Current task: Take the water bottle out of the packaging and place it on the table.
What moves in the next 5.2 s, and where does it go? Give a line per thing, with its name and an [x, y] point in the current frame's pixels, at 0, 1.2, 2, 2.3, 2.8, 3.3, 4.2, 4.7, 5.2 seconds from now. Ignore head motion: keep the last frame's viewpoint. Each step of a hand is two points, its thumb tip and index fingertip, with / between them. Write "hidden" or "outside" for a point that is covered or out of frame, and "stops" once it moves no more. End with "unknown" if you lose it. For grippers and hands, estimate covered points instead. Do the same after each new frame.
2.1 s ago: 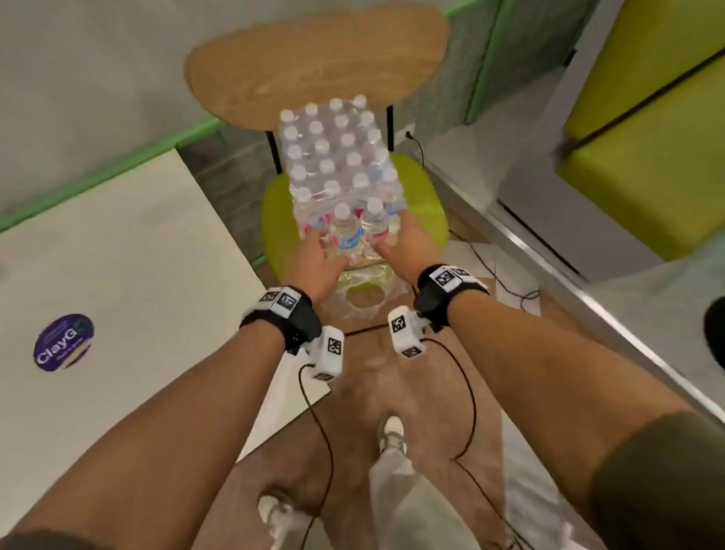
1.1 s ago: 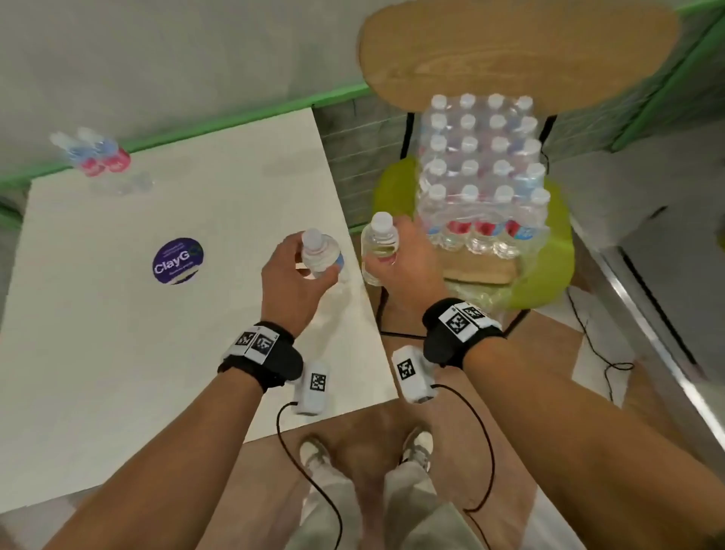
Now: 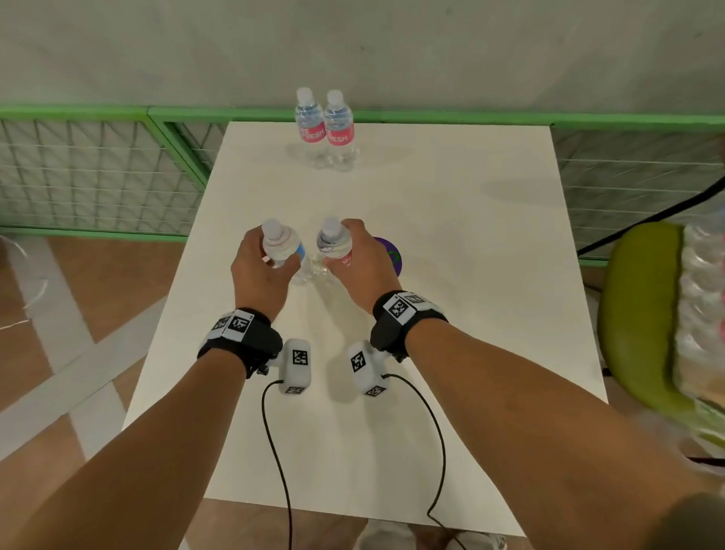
small water bottle: outside outside outside outside [510, 353] [299, 297] [295, 289] stops
small water bottle: outside outside outside outside [594, 347] [382, 281] [376, 283] stops
left hand: [296, 257]/[276, 234] outside outside outside [541, 362]/[502, 336] [323, 298]/[294, 287] [511, 385]/[499, 380] outside outside
right hand: [327, 260]/[342, 230] outside outside outside [594, 369]/[595, 327] [378, 297]/[383, 260] [590, 340]/[584, 338] outside outside

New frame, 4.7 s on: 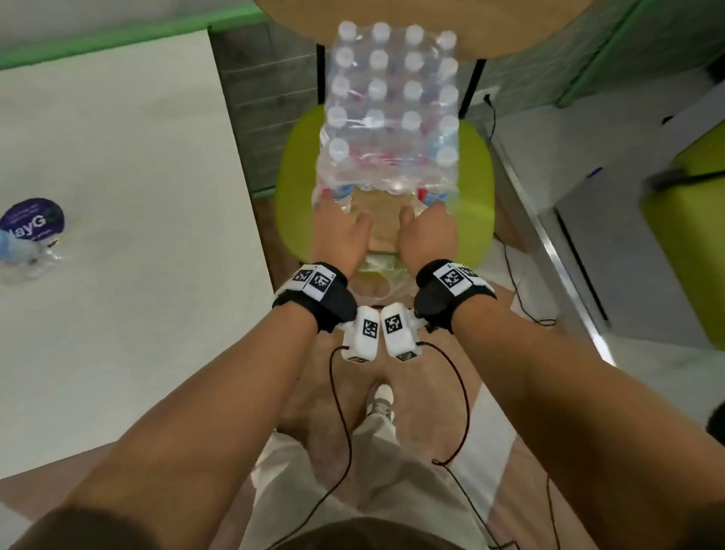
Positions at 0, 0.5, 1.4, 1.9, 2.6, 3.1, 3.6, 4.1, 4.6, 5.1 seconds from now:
small water bottle: [339, 176] [348, 179] outside outside outside stops
small water bottle: [438, 180] [428, 177] [93, 281] outside outside stops
small water bottle: [373, 134] [373, 134] [373, 134] [373, 134] [373, 134] [373, 134] [373, 134] [375, 157] [371, 194] [131, 264]
small water bottle: [409, 136] [409, 136] [409, 136] [409, 136] [409, 136] [409, 136] [409, 136] [406, 143] [401, 175] [202, 252]
left hand: [365, 214]/[344, 199] [370, 191]/[345, 187] [11, 327]/outside outside outside [339, 245]/[344, 227] [386, 175]/[362, 184] [386, 161]/[369, 134] [379, 206]/[364, 183] [168, 263]/[122, 243]
right hand: [411, 206]/[431, 209] [409, 188]/[419, 208] [73, 307]/[92, 275] outside [7, 318]/[30, 322] [358, 219]/[362, 230] [403, 174]/[410, 191] [402, 188]/[393, 194] [400, 211]/[399, 215] [197, 272]/[209, 233]

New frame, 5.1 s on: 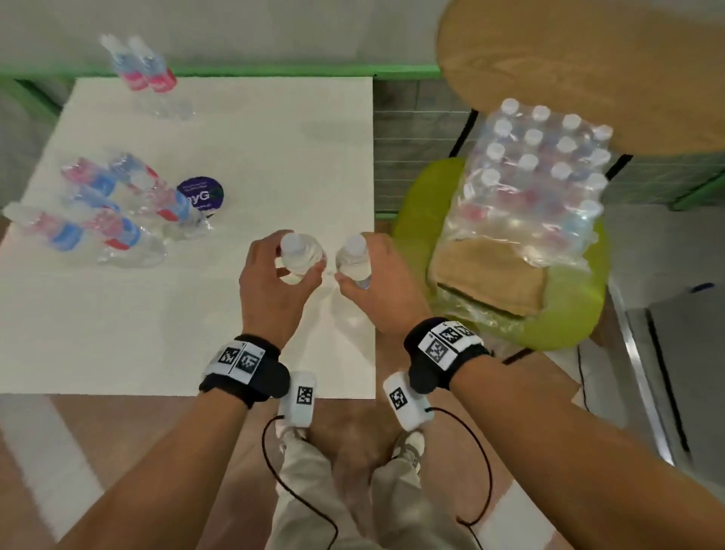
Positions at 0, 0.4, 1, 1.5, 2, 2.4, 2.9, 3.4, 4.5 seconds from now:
small water bottle: [300, 256] [119, 265] [60, 246] stops
small water bottle: [355, 262] [187, 248] [139, 227] stops
small water bottle: [479, 200] [479, 200] [479, 200] [479, 200] [479, 200] [478, 196] [500, 231] [418, 264] [71, 253]
small water bottle: [577, 227] [577, 227] [577, 227] [577, 227] [577, 227] [563, 221] [559, 216] [464, 282] [162, 223]
left hand: [323, 263]/[294, 237] [135, 262]/[101, 252] [78, 246]/[31, 229] [272, 250]/[275, 258] [494, 262]/[474, 268] [476, 233]/[474, 244] [501, 252]/[487, 244] [428, 277]/[404, 251] [117, 260]/[84, 252]
right hand: [339, 277]/[355, 247] [176, 265]/[181, 231] [123, 245]/[144, 211] [282, 226]/[298, 245] [530, 256]/[525, 274] [543, 247]/[537, 266] [542, 274]/[540, 271] [451, 282]/[463, 274] [168, 239]/[186, 213]

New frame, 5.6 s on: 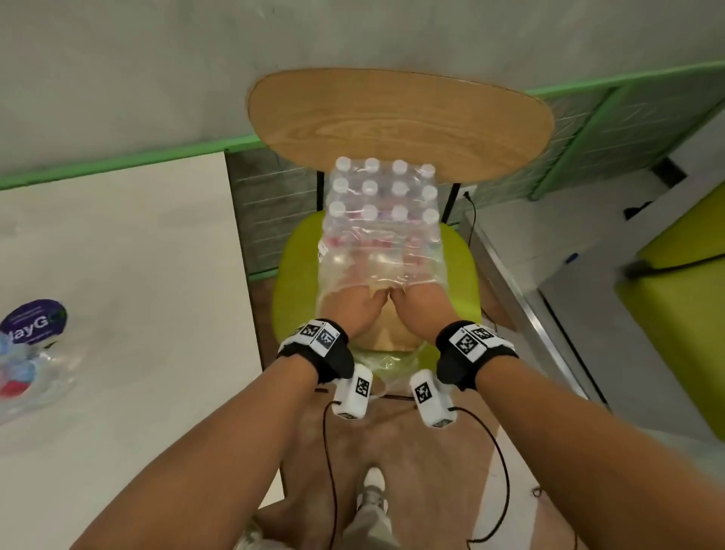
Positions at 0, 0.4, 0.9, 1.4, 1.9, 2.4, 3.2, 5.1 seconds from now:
small water bottle: [369, 227] [370, 229] [370, 242] [361, 289] [340, 334] [98, 420] outside hidden
small water bottle: [399, 228] [398, 229] [396, 229] [383, 243] [374, 305] [197, 371] [30, 388] hidden
small water bottle: [429, 230] [429, 230] [429, 230] [429, 230] [429, 230] [429, 230] hidden [414, 238]
left hand: [386, 287]/[374, 310] [374, 276]/[363, 282] [359, 313]/[359, 269] [375, 298]/[361, 282] [358, 346]/[343, 314] [126, 422]/[93, 399] outside [351, 283]/[338, 282]
right hand: [398, 285]/[398, 297] [408, 284]/[405, 290] [407, 270]/[401, 274] [400, 298]/[384, 254] [359, 315]/[378, 312] [164, 403]/[182, 364] outside/[9, 364] [412, 297]/[398, 276]

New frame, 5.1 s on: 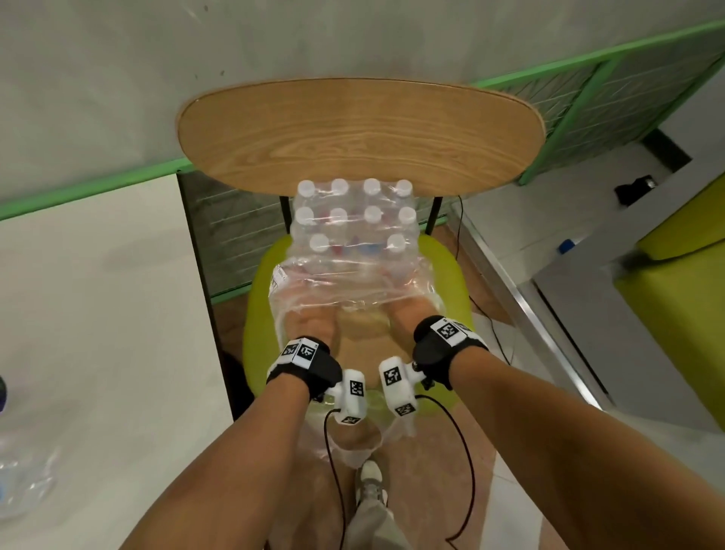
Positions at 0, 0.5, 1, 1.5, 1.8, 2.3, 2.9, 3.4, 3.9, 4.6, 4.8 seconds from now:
small water bottle: [316, 262] [340, 302] [258, 443] outside outside outside outside stops
small water bottle: [395, 261] [383, 322] [313, 418] [45, 542] outside outside outside stops
small water bottle: [339, 227] [339, 227] [339, 227] [339, 227] [339, 227] [339, 227] [339, 227] [339, 227] [341, 229] [341, 260] [342, 306]
left hand: [327, 322]/[315, 319] [338, 383]/[334, 361] [282, 457]/[249, 424] outside outside outside outside [321, 386]/[335, 375] [371, 284]/[364, 293] [332, 374]/[348, 320] [343, 317]/[347, 331]
right hand: [397, 329]/[381, 304] [399, 357]/[394, 372] [294, 430]/[324, 410] outside/[48, 522] outside outside [95, 530]/[109, 515] [338, 355]/[343, 366] [380, 279]/[374, 270] [388, 283]/[388, 261] [389, 279]/[378, 248]

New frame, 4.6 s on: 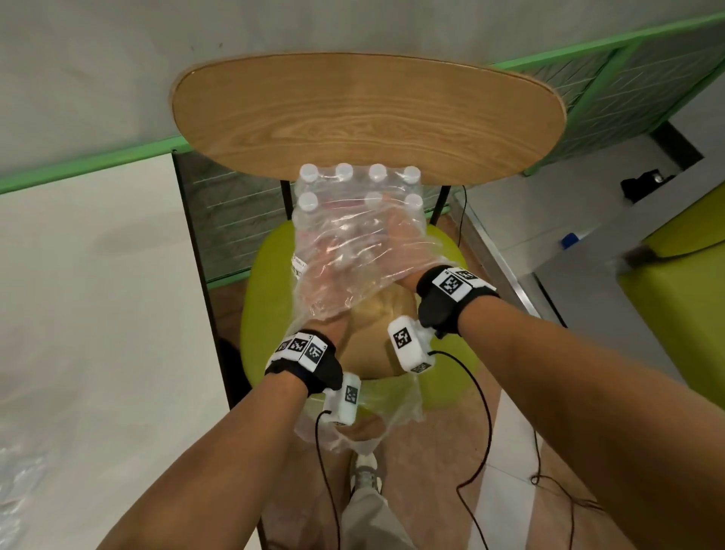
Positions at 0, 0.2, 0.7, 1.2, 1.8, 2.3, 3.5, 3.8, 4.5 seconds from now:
small water bottle: [343, 249] [344, 298] [322, 353] [101, 528] outside outside hidden hidden hidden
small water bottle: [373, 219] [366, 222] [352, 289] [212, 478] outside outside hidden hidden hidden
small water bottle: [308, 218] [308, 218] [308, 218] [308, 218] [308, 218] [308, 218] [307, 224] [318, 227] [330, 249]
small water bottle: [412, 219] [412, 219] [412, 219] [412, 219] [412, 219] [412, 219] [409, 228] [407, 229] [394, 224]
left hand: [332, 367]/[349, 312] [345, 309]/[349, 323] [330, 356]/[328, 336] [116, 535]/[78, 501] outside outside [346, 358]/[357, 312] [347, 342]/[348, 318] [316, 352]/[318, 325]
right hand: [392, 275]/[392, 252] [393, 271]/[382, 238] [358, 332]/[355, 304] [202, 479]/[235, 438] outside outside [399, 325]/[393, 297] [393, 348]/[387, 305] [392, 273]/[394, 267]

